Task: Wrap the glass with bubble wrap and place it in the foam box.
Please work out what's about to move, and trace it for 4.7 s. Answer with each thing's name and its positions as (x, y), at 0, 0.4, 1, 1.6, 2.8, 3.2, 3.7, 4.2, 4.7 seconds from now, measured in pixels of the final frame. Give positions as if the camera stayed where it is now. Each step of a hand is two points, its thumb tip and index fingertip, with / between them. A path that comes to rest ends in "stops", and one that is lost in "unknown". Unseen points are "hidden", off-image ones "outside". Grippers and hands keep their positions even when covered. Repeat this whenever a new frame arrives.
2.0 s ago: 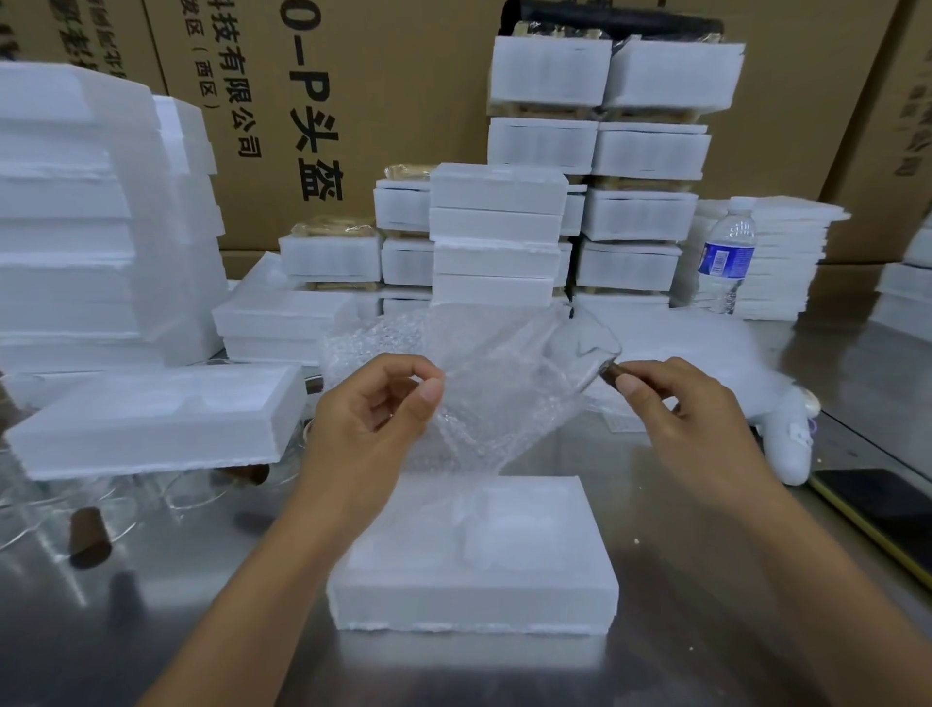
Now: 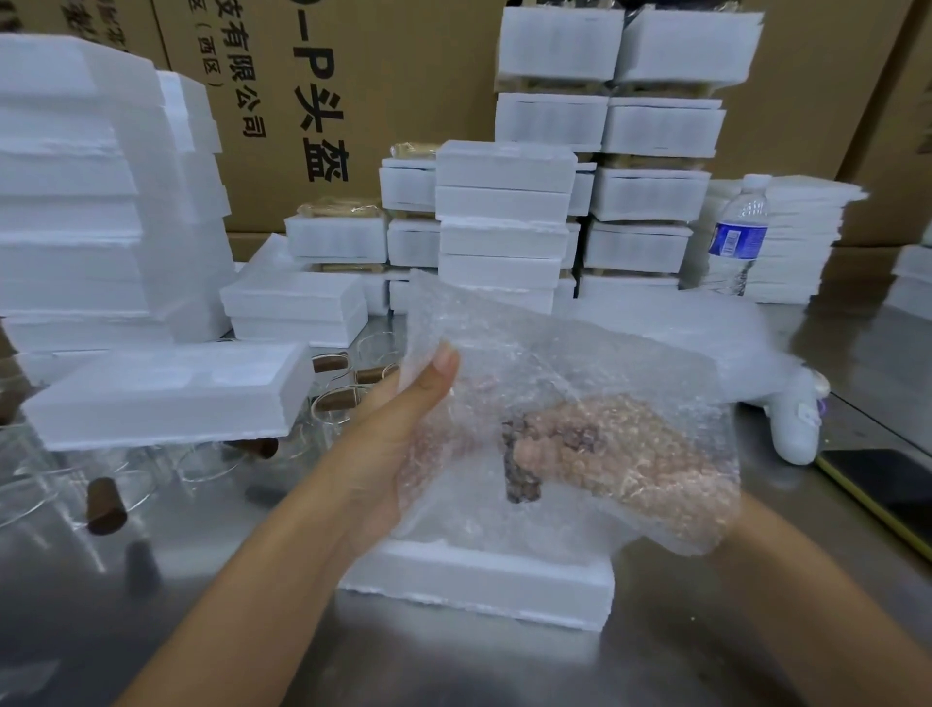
glass cup with wooden handle: (488, 408) (471, 399) (437, 384) (508, 429) (504, 445) (491, 440) (492, 439) (432, 410) (430, 469)
bubble wrap sheet: (561, 423) (555, 432) (504, 326) (557, 364) (526, 416) (502, 429) (500, 431) (462, 411) (445, 472)
left hand: (459, 366)/(466, 339) (456, 336)/(465, 343) (427, 348)/(441, 318) (548, 475)/(505, 342) (555, 484)/(530, 396) (549, 495)/(502, 361) (549, 484)/(506, 389) (454, 442)/(445, 341) (430, 512)/(423, 441)

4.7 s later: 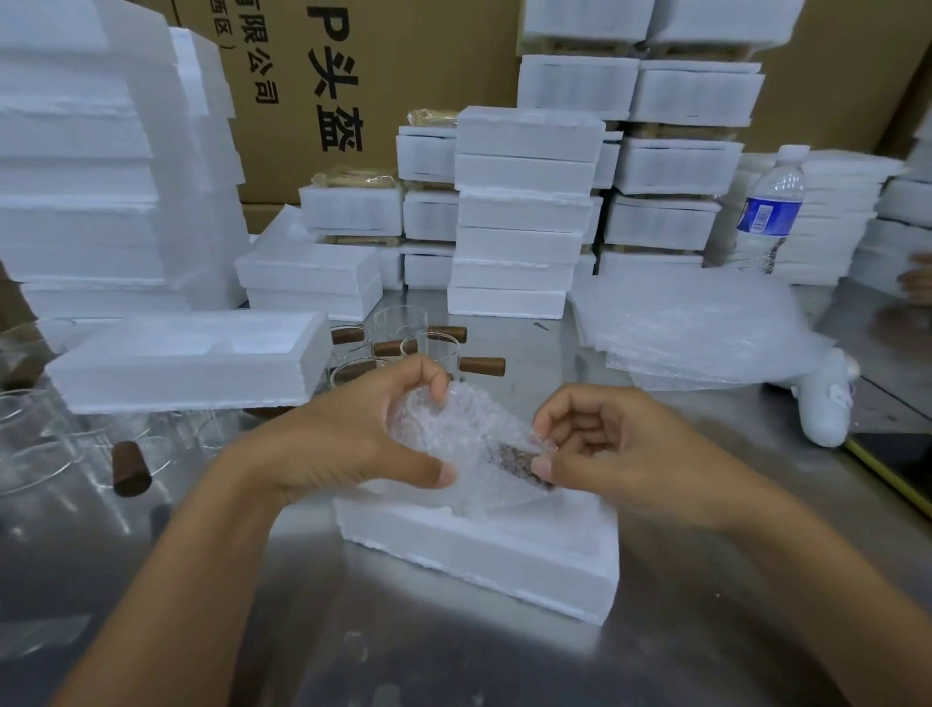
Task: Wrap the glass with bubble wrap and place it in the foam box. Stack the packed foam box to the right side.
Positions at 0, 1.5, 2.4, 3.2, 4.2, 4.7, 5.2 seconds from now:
glass cup with wooden handle: (451, 440) (475, 446) (475, 446) hidden hidden hidden hidden
bubble wrap sheet: (466, 445) (485, 448) (485, 448) hidden hidden hidden hidden
white foam box base: (481, 536) (481, 536) (481, 536) (523, 518) (524, 536) (600, 483) hidden
white foam box lid: (192, 360) (171, 352) (570, 377) (537, 434) (532, 450) (605, 394) hidden
left hand: (455, 482)/(447, 411) (312, 356)/(314, 320) (411, 362)/(394, 301) (409, 390)/(425, 350) (421, 407)/(430, 351) (448, 558)/(459, 347) unknown
right hand: (525, 470)/(529, 448) (616, 382)/(621, 395) (635, 321)/(613, 341) (591, 364)/(572, 386) (613, 450)/(570, 446) (682, 389)/(645, 378) unknown

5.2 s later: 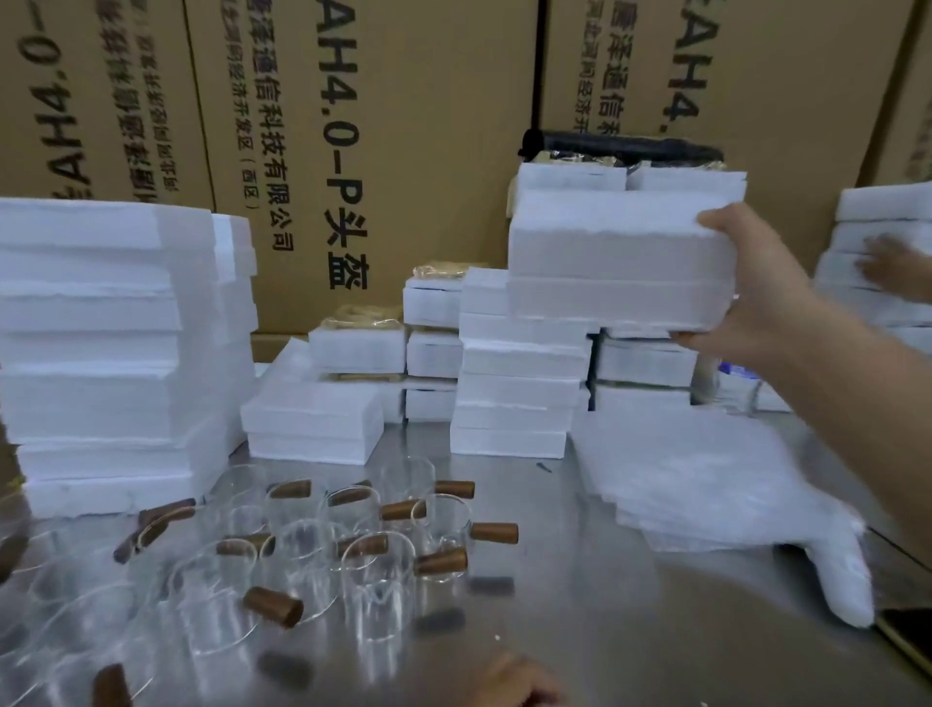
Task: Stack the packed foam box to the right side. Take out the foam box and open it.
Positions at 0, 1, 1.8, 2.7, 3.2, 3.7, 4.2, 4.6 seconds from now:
white foam box base: (310, 445) (310, 445) (310, 445) hidden hidden (573, 641) outside (550, 676)
white foam box lid: (310, 408) (310, 408) (310, 408) hidden hidden (602, 573) (572, 646) (437, 493)

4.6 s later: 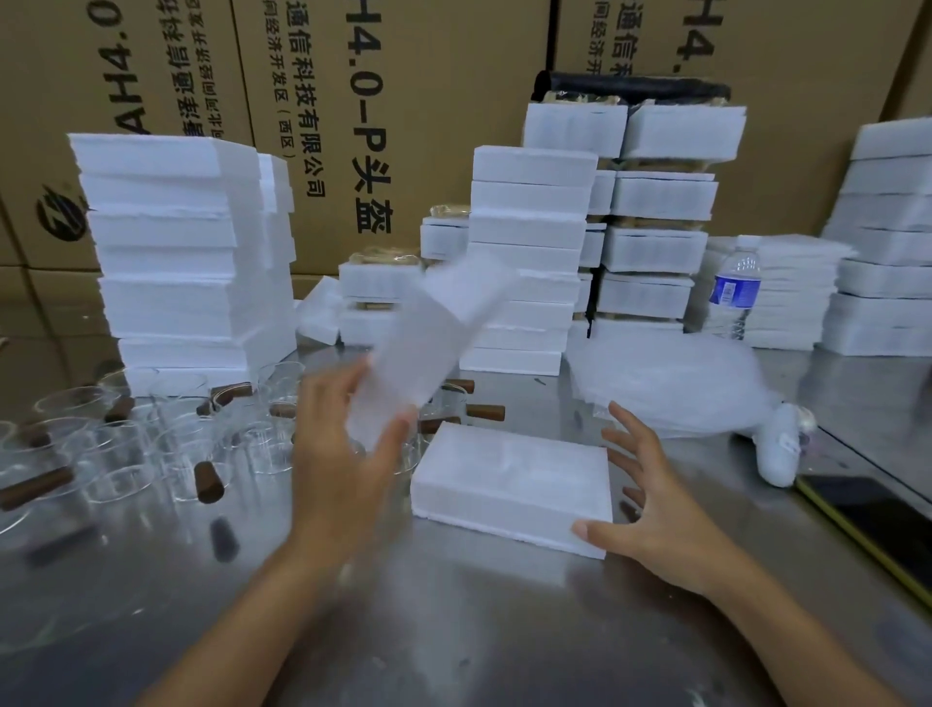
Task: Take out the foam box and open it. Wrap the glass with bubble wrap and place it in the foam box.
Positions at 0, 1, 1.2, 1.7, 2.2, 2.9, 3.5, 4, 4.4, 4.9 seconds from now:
white foam box lid: (430, 347) (261, 397) stops
glass cup with wooden handle: (444, 408) (444, 408) (444, 408) (444, 408) (457, 408) (461, 384) (413, 376) (417, 365) (405, 358) (369, 352)
bubble wrap sheet: hidden hidden hidden hidden hidden hidden hidden (664, 376) (602, 326) (498, 445)
left hand: (406, 402)/(371, 356) (279, 386)/(287, 408) (292, 408)/(297, 427) (480, 464)/(488, 458) (468, 467)/(471, 478) (444, 349)/(475, 362) (388, 343)/(426, 346) (393, 328)/(433, 336) (364, 317)/(425, 325) (332, 325)/(391, 324)
right hand: (566, 529)/(606, 401) (572, 542)/(591, 410) (566, 519)/(590, 405) (501, 398)/(501, 380) (497, 400)/(494, 409) (519, 376)/(506, 399) (641, 377)/(651, 353) (646, 377)/(646, 383) (589, 312)/(584, 314) (461, 452)/(459, 457)

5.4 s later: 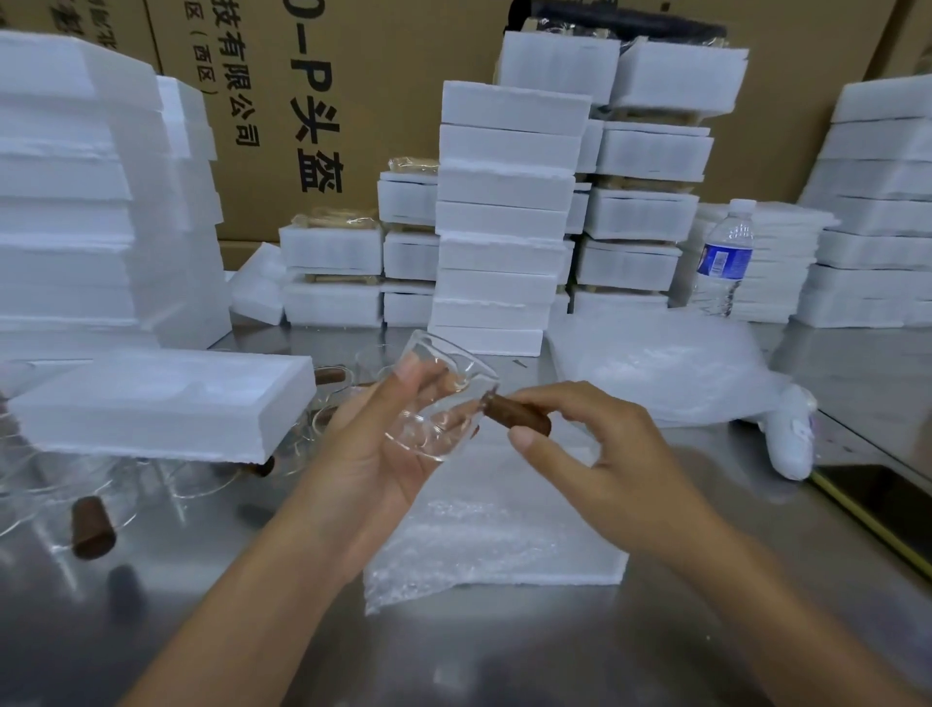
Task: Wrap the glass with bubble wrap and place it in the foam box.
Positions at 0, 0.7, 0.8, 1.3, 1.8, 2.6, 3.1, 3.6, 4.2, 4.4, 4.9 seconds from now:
glass cup with wooden handle: (437, 396) (559, 337) (571, 335) (631, 299) (592, 337) (532, 376) (511, 376) (487, 376) (461, 389) (495, 408) (537, 425)
bubble wrap sheet: (481, 510) (481, 510) (481, 510) (497, 467) (500, 404) (498, 372) (551, 369) (549, 397) (527, 348) (566, 379) (617, 381)
left hand: (426, 371)/(466, 363) (543, 425)/(530, 400) (546, 418)/(528, 397) (520, 415)/(520, 433) (450, 353)/(446, 353) (577, 417)/(573, 411) (490, 350)/(435, 281) (508, 356)/(489, 337) (445, 345)/(478, 326) (504, 379)/(519, 360) (578, 478)/(539, 369)
right hand: (514, 426)/(490, 413) (588, 373)/(574, 351) (589, 373)/(579, 356) (620, 351)/(625, 346) (612, 376)/(603, 366) (564, 432)/(561, 436) unknown

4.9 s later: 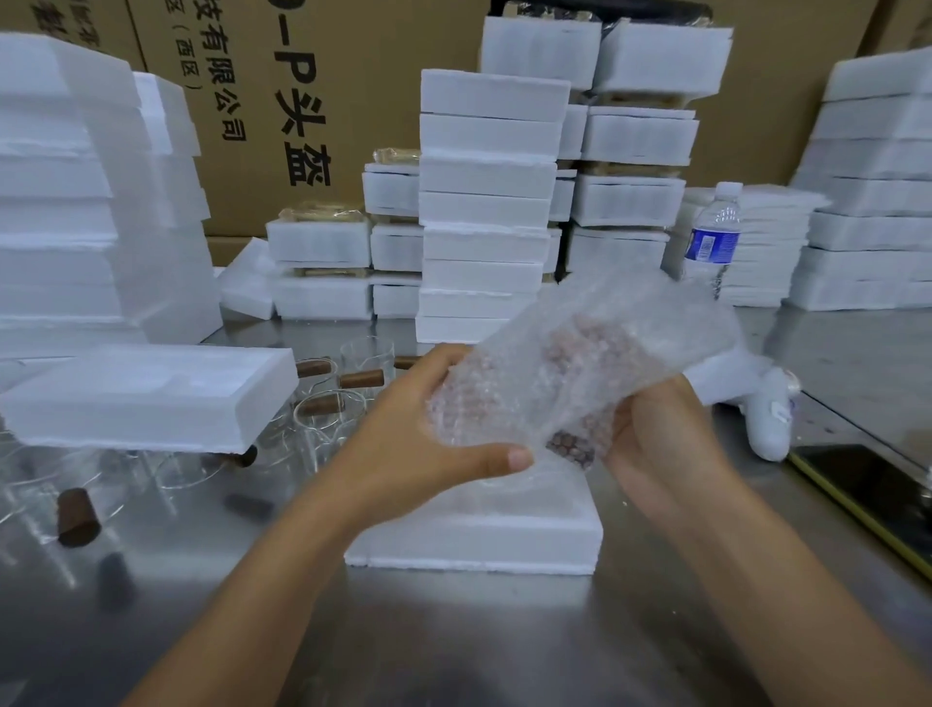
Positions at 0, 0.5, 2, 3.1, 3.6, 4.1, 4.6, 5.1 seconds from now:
glass cup with wooden handle: (488, 408) (460, 394) (494, 434) (479, 428) (436, 420) (429, 451) (424, 463) (424, 463)
bubble wrap sheet: (568, 364) (491, 323) (515, 383) (483, 416) (462, 415) (449, 455) (438, 463) (438, 463)
left hand: (537, 460)/(505, 355) (477, 391)/(468, 356) (552, 446)/(532, 363) (543, 466)/(503, 358) (463, 435)/(442, 353) (465, 464)/(475, 384) (427, 373)/(437, 356) (268, 417)/(252, 369)
right hand: (583, 354)/(563, 342) (566, 338)/(562, 291) (511, 378)/(528, 411) (497, 401)/(508, 470) (517, 394)/(513, 392) (485, 458)/(502, 449) (549, 370)/(537, 384) (561, 383)/(557, 376)

